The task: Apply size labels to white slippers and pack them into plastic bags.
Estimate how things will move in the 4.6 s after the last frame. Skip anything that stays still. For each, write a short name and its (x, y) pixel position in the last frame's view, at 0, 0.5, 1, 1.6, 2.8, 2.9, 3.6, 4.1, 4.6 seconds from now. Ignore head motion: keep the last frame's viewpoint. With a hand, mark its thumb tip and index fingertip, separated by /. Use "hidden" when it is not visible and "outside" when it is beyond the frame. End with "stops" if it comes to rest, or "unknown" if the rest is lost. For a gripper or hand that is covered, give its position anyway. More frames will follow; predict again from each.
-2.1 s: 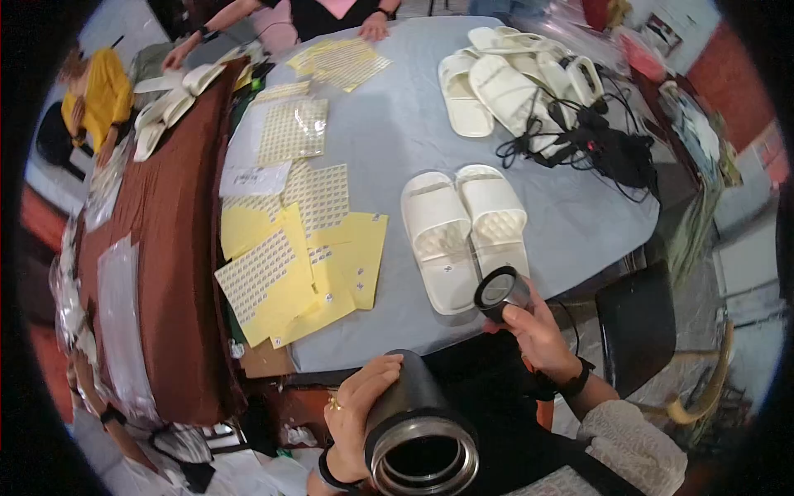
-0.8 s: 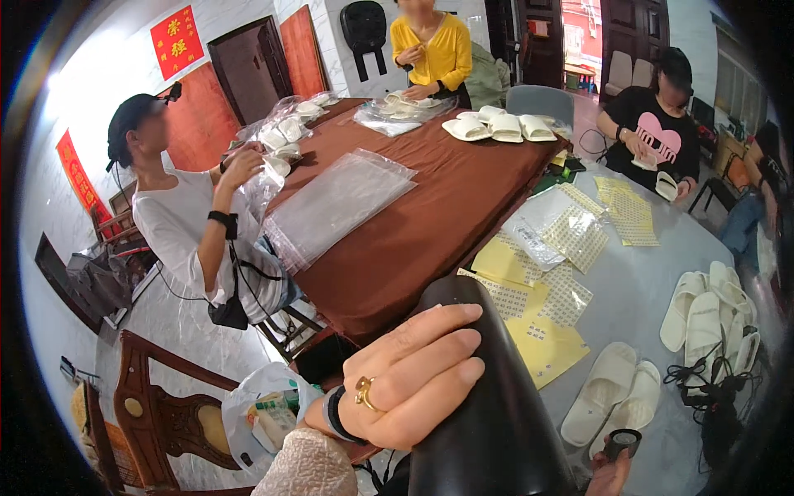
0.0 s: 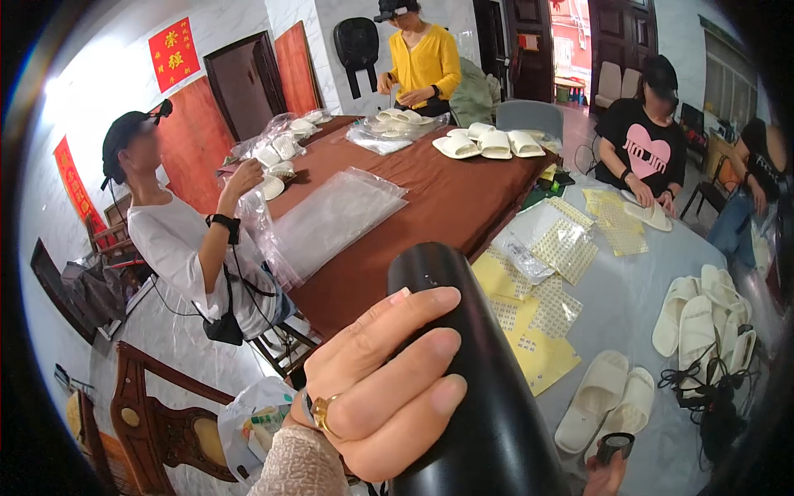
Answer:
black thermos bottle: (465, 378) (469, 366) (498, 439) (499, 477) (503, 467) (503, 467) (506, 466) (502, 475) (382, 369)
thermos lid: (614, 449) (611, 448) (612, 456) (547, 477) (541, 473) (540, 473) (542, 465) (533, 475) (372, 290)
left hand: (441, 383)/(451, 380) (440, 379)/(455, 376) (505, 416)/(513, 377) outside/(515, 459) (491, 493)/(516, 453) (491, 494)/(516, 454) (496, 487)/(506, 451) outside/(513, 461) (317, 369)/(399, 324)
right hand: (614, 459)/(612, 448) (614, 456)/(612, 445) (620, 467)/(614, 451) outside/(533, 480) outside/(542, 453) (524, 495)/(543, 451) (531, 479)/(540, 441) (516, 487)/(529, 455) (596, 440)/(591, 427)

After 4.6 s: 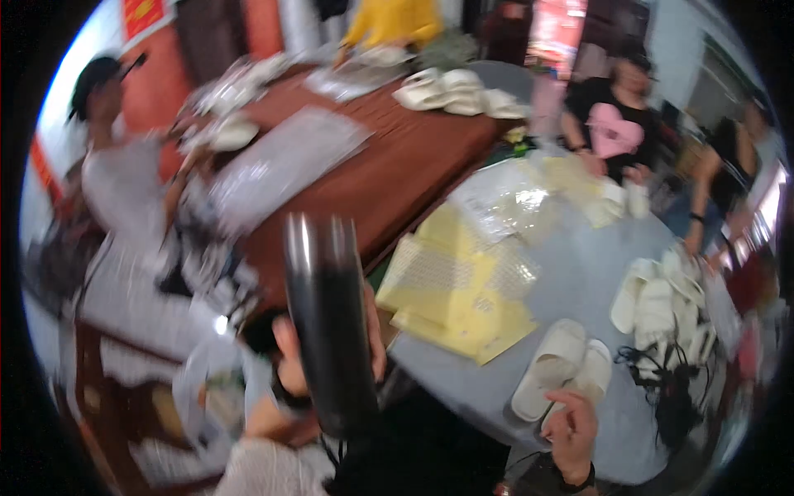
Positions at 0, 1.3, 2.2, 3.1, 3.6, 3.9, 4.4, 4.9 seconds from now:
white slipper: (548, 368) (548, 368) (548, 365) (603, 306) stops
white slipper: (587, 376) (587, 376) (581, 383) (631, 332) stops
white slipper: hidden hidden hidden (459, 82) (459, 82) (453, 83) (431, 65) (495, 29)
white slipper: hidden hidden hidden hidden (477, 95) (477, 95) (439, 79) (462, 100)
left hand: (259, 331)/(350, 276) (253, 392)/(244, 372) (540, 451)/(548, 442) (441, 223)/(438, 220) (467, 127)/(463, 120) (452, 116)/(449, 110) (410, 60)/(410, 59) (419, 33)/(424, 23)
right hand: (559, 414)/(554, 399) (627, 399)/(621, 392) (565, 370)/(569, 387) (589, 389)/(590, 377) (549, 415)/(556, 398) (510, 428)/(518, 410) (516, 417)/(527, 396) (543, 378)/(571, 347)

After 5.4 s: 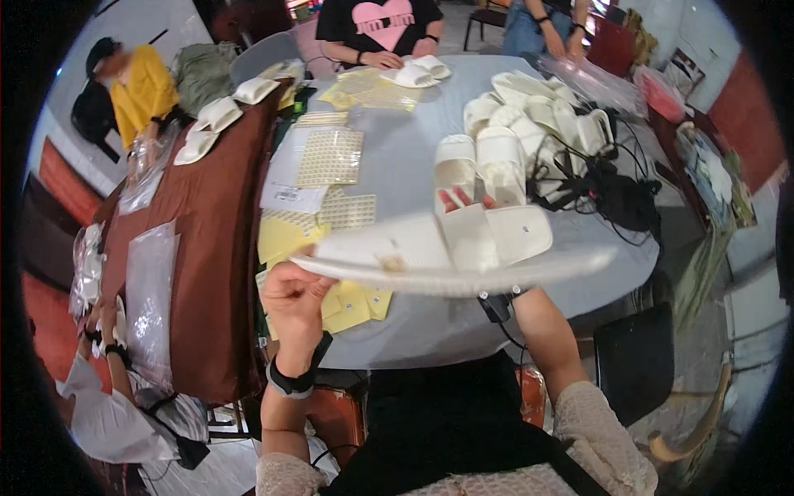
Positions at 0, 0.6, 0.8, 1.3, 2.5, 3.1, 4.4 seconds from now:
white slipper: (434, 258) (424, 301) (393, 296) (407, 290) (421, 282) stops
white slipper: (490, 238) (511, 311) (483, 319) (484, 292) (476, 279) stops
left hand: (331, 279)/(316, 268) (363, 233)/(357, 211) (381, 322)/(355, 290) (419, 358)/(370, 317) (431, 354)/(433, 326) (427, 355)/(426, 328) (295, 376)/(282, 370)
right hand: (492, 198)/(459, 193) (538, 291)/(531, 267) (528, 310)/(527, 290) (504, 297)/(514, 270) (491, 323)/(494, 320) (492, 323)/(495, 319) (306, 354)/(303, 351)

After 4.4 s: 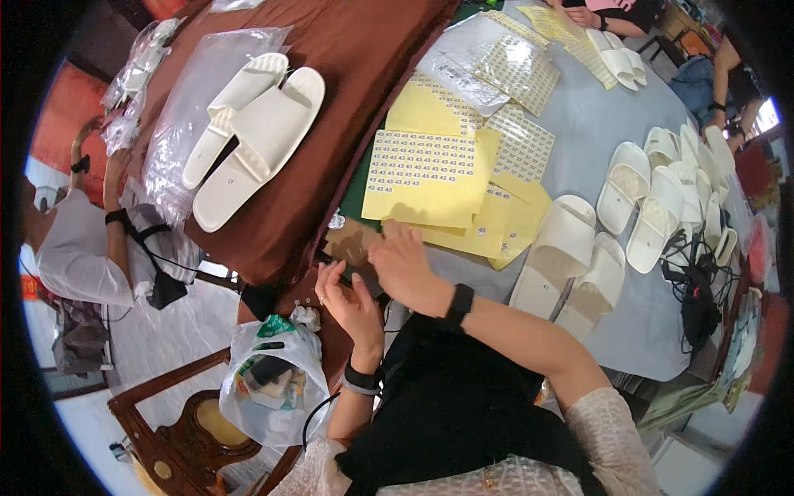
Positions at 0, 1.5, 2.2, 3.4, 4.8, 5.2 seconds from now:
yellow size 43 sticker sheet: (421, 177) (421, 177) (421, 177) (417, 106) (465, 166) (465, 166)
yellow size 41 sticker sheet: hidden hidden hidden hidden (394, 172) (352, 118)
mostly empty yellow sticker sheet: (484, 167) (484, 167) (484, 167) (454, 152) (558, 144) (558, 144)
left hand: (355, 277)/(345, 264) (486, 288)/(489, 244) (476, 201)/(458, 153) (397, 106)/(390, 104) (380, 195)/(368, 192) (294, 167)/(284, 172)
right hand: (380, 256)/(378, 251) (532, 197)/(525, 195) (502, 105)/(497, 103) (467, 211)/(458, 181) (450, 246)/(439, 214) (456, 243)/(446, 218)

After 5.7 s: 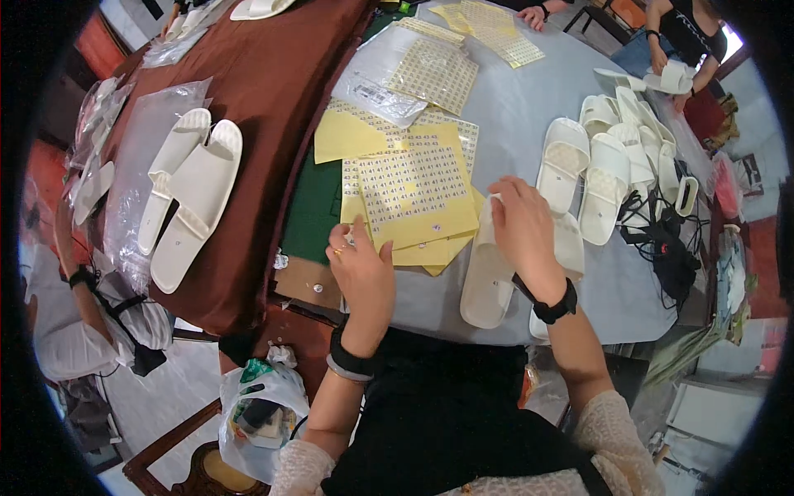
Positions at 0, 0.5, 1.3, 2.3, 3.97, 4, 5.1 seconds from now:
white slipper: (491, 263) (491, 263) (491, 263) (491, 263) (486, 260) (483, 269) (524, 105)
white slipper: (564, 260) (564, 260) (564, 260) (564, 260) (542, 265) (539, 266) (580, 115)
white slipper: (172, 171) (172, 171) (172, 171) (172, 171) (172, 171) (172, 171) (182, 148)
white slipper: (197, 202) (197, 202) (197, 202) (197, 202) (197, 202) (197, 202) (213, 180)
left hand: (383, 239)/(355, 221) (452, 256)/(430, 215) (448, 256)/(429, 212) (493, 314)/(506, 292) (342, 231)/(335, 212) (321, 231)/(313, 212) (172, 190)/(176, 183)
right hand: (499, 203)/(495, 190) (452, 207)/(449, 207) (448, 206)/(448, 203) (565, 316)/(562, 308) (484, 288)/(504, 272) (480, 294)/(500, 276) (490, 300)/(495, 265)

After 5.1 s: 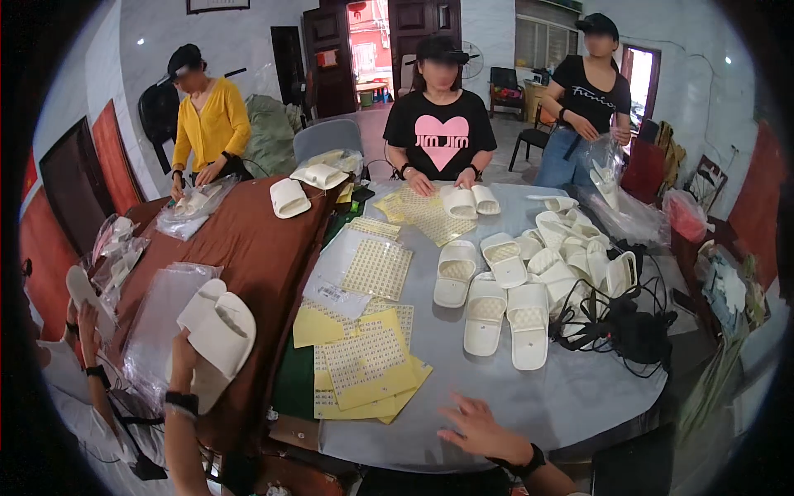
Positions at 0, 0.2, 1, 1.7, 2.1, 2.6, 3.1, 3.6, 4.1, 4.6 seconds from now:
white slipper: (198, 316) (267, 315) (456, 394) stops
white slipper: (223, 347) (297, 373) (516, 387) stops
left hand: (190, 345)/(194, 341) (272, 366)/(270, 348) (451, 455)/(458, 424) (453, 468)/(455, 426) (437, 466)/(444, 433) (435, 470)/(445, 436) (437, 470)/(447, 436) (440, 467)/(453, 435) (450, 468)/(455, 439) (385, 434)/(384, 425)
right hand: (440, 436)/(440, 409) (415, 465)/(419, 424) (526, 437)/(550, 410) (516, 433)/(525, 414) (520, 422)/(523, 419) (519, 431)/(523, 426) (460, 441)/(466, 439) (475, 436)/(477, 427) stops

